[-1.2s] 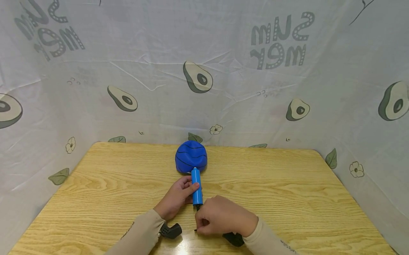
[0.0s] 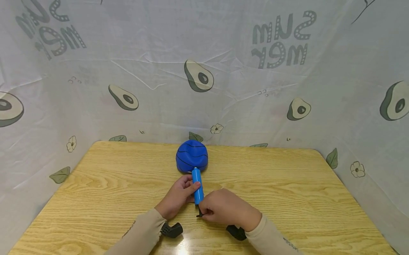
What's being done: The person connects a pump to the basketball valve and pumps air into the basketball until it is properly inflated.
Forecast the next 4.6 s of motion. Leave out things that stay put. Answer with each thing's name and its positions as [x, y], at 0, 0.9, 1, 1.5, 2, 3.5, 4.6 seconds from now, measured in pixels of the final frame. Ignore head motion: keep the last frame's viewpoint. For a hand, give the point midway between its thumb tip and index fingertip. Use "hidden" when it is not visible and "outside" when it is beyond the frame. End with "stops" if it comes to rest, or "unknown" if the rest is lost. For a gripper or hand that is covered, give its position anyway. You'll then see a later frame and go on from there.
right hand: [210, 217] [210, 231] [210, 228] [208, 213] [210, 216] [211, 225] [210, 221]

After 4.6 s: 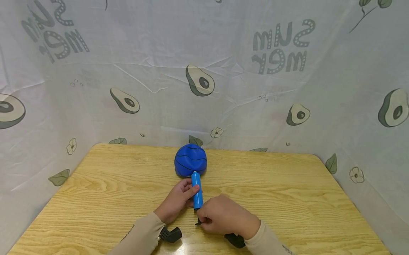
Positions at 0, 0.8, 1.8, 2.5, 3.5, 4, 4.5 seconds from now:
right hand: [209, 225] [210, 226] [209, 218] [208, 235] [207, 219] [208, 223] [207, 234]

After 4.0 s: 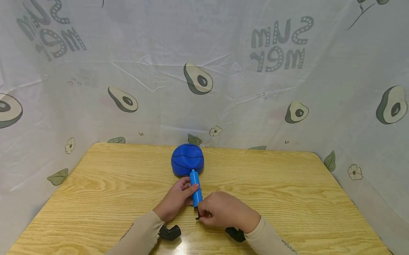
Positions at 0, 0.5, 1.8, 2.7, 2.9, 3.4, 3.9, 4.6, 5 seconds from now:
right hand: [207, 221] [206, 232] [205, 218] [205, 233] [205, 232] [206, 218] [206, 216] [209, 229] [209, 226]

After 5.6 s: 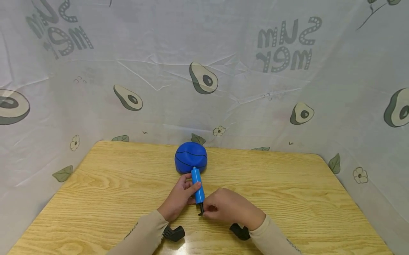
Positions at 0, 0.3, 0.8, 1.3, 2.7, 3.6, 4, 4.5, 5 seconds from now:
right hand: [210, 215] [210, 215] [209, 222] [209, 227] [209, 227] [211, 215] [210, 216] [211, 227] [212, 227]

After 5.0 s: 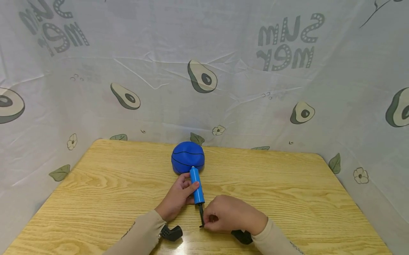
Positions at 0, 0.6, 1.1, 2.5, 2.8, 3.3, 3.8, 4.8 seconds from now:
right hand: [210, 228] [208, 215] [209, 224] [210, 218] [210, 227] [211, 232] [209, 216] [209, 235]

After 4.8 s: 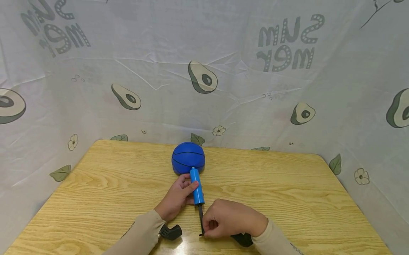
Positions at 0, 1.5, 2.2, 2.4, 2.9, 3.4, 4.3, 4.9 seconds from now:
right hand: [209, 236] [210, 232] [210, 220] [209, 217] [210, 223] [210, 238] [209, 217] [210, 225]

